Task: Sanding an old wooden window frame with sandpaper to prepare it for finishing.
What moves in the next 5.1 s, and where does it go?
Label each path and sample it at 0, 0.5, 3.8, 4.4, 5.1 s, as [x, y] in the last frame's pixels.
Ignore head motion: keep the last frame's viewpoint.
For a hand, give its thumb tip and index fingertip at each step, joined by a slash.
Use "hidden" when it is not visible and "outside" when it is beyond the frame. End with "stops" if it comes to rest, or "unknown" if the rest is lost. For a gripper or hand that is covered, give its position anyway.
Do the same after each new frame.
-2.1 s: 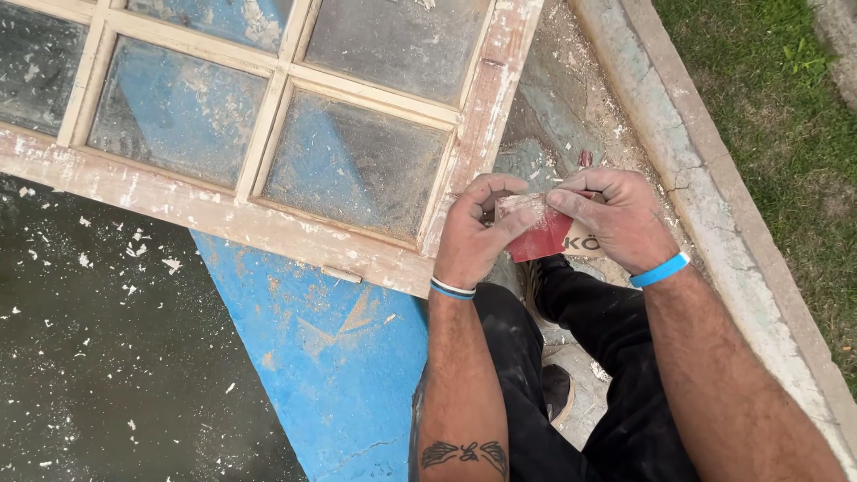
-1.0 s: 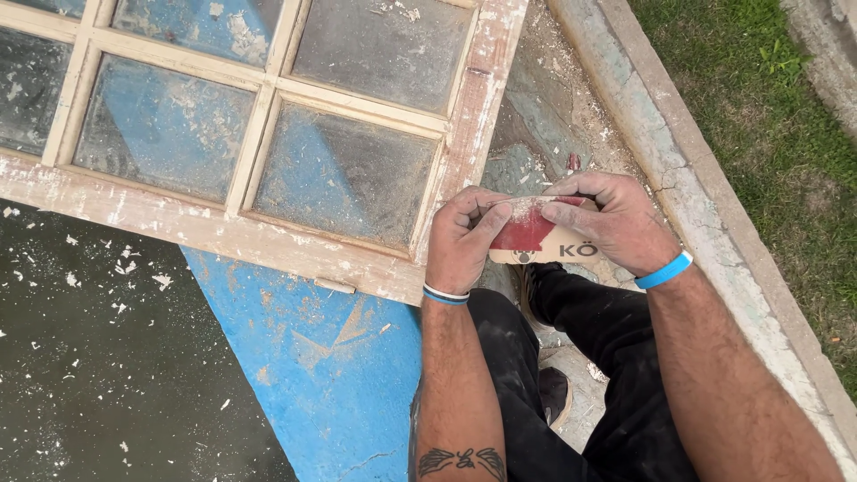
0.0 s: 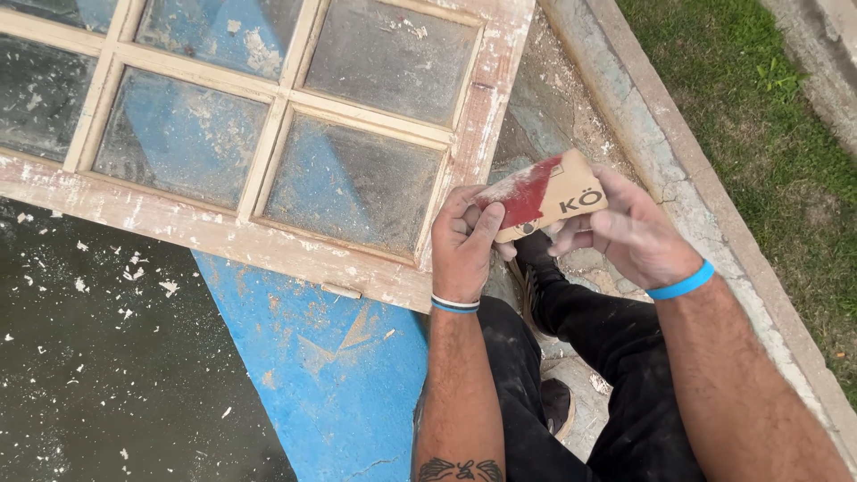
red and tan sandpaper sheet: [540, 195] [550, 180] [531, 235] [359, 275] [271, 236]
left hand: [497, 206]/[497, 194] [509, 205]/[505, 198] [494, 253]/[496, 244] [335, 294]/[331, 277] [263, 254]/[262, 225]
right hand: [584, 225]/[560, 182] [527, 224]/[530, 186] unknown

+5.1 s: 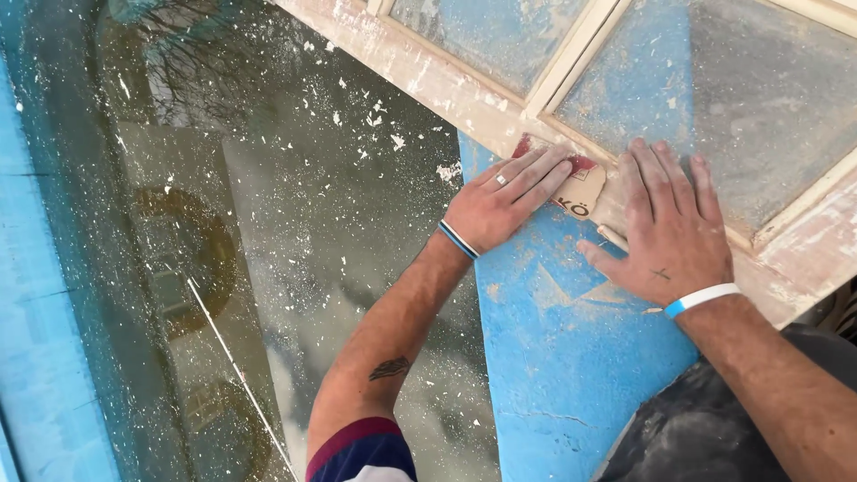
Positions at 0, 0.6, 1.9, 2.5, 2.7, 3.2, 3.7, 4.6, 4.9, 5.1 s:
red and tan sandpaper sheet: [569, 182] [556, 170] [599, 170] [597, 156] [585, 163] [577, 173] [584, 179] [601, 189] [564, 177] [579, 191]
left hand: [546, 201]/[567, 164] [537, 206]/[540, 139] [571, 220]/[578, 163] [572, 184]/[587, 145] [568, 191]/[585, 180] [540, 155]/[535, 140] [562, 195]/[575, 174] [580, 199]/[593, 172] [553, 185]/[569, 162] [580, 204]/[587, 175]
right hand: [586, 245]/[632, 152] [591, 240]/[630, 156] [699, 207]/[756, 147] [652, 223]/[677, 161] [627, 216]/[627, 170] [607, 205]/[613, 187] [603, 203]/[610, 191] [700, 212]/[730, 158] [717, 214]/[769, 144] [711, 213]/[766, 140]

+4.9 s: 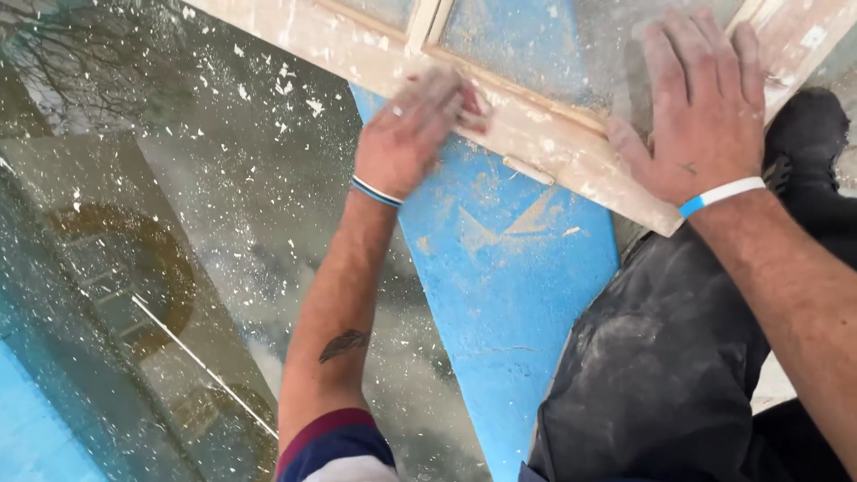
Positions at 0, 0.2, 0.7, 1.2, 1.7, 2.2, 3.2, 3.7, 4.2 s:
red and tan sandpaper sheet: [462, 104] [482, 116] [468, 102] [459, 95] [419, 77] [386, 62] [456, 89] [427, 82] [326, 72]
left hand: [455, 116]/[462, 86] [485, 130]/[486, 97] [490, 131]/[478, 71] [487, 133]/[476, 74] [464, 121]/[460, 77] [435, 99]/[420, 68] [419, 128]/[456, 97] [434, 134]/[450, 114] [357, 113]/[374, 78]
right hand: [618, 112]/[653, 19] [612, 112]/[650, 15] [610, 116]/[650, 21] [606, 113]/[646, 20] [602, 117]/[636, 28] [604, 120]/[637, 31] [599, 113]/[639, 37] [600, 112]/[641, 25] [610, 104]/[659, 59]

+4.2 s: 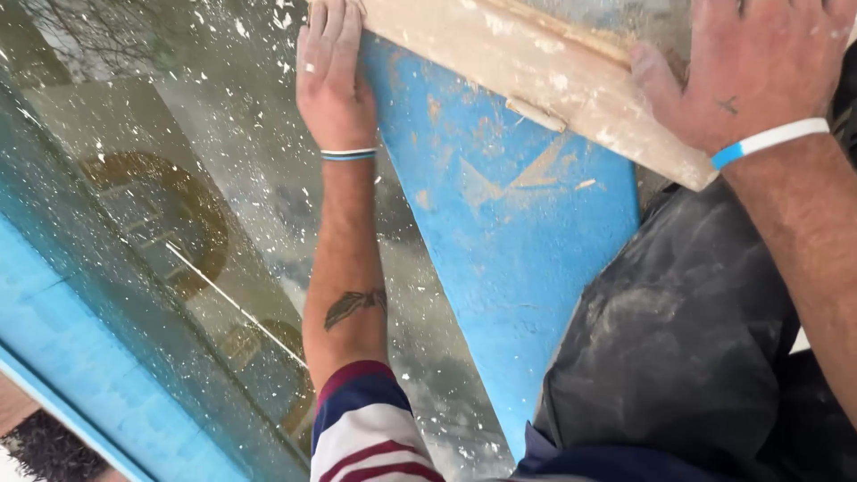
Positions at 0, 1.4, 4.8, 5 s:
red and tan sandpaper sheet: [335, 11] [393, 40] [543, 98] hidden
left hand: [370, 59]/[386, 17] [399, 69]/[418, 17] [560, 138]/[571, 103] [459, 103]/[457, 80]

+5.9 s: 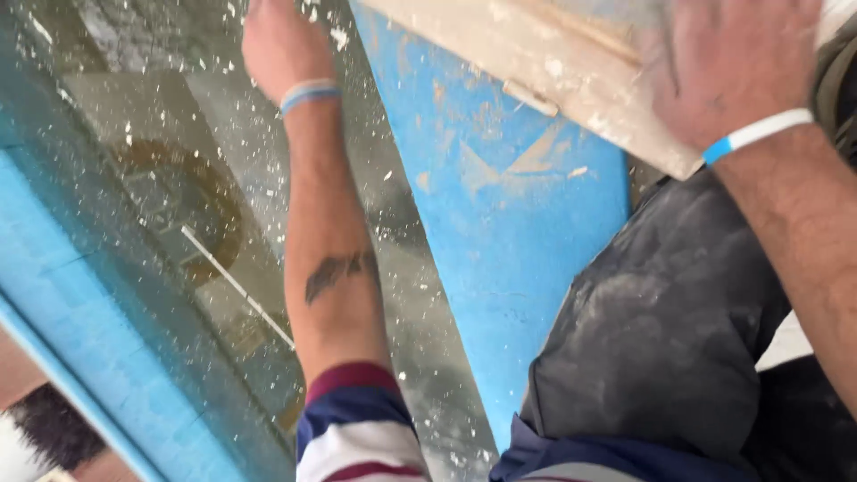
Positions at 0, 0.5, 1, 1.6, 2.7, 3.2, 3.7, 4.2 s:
red and tan sandpaper sheet: hidden [389, 64] [389, 65] [397, 62] [385, 68] [394, 77] [392, 71] [395, 80]
left hand: [286, 28]/[291, 13] [405, 120]/[405, 79] [406, 115]/[396, 73] [416, 103]/[406, 72] [407, 104]/[394, 71] [413, 111]/[400, 78] [415, 107]/[400, 73] [418, 108]/[403, 80]

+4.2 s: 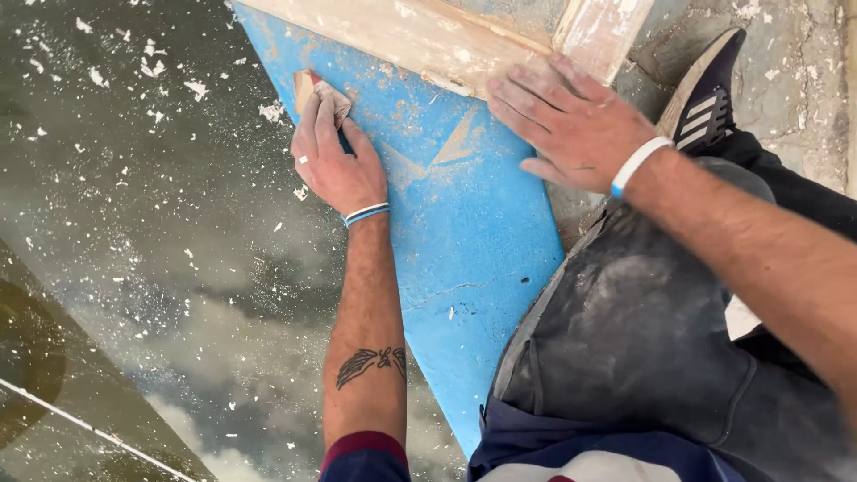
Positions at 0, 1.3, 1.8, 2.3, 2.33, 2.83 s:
red and tan sandpaper sheet: [321, 98] [321, 110] [303, 101] [298, 97] [297, 96] [183, 12]
old wooden window frame with glass panes: [482, 20] [482, 20] [482, 20] outside outside outside
left hand: [347, 124]/[330, 97] [349, 134]/[325, 109] [329, 124]/[307, 98] [323, 120]/[302, 93] [323, 123]/[301, 95] [178, 31]/[205, 41]

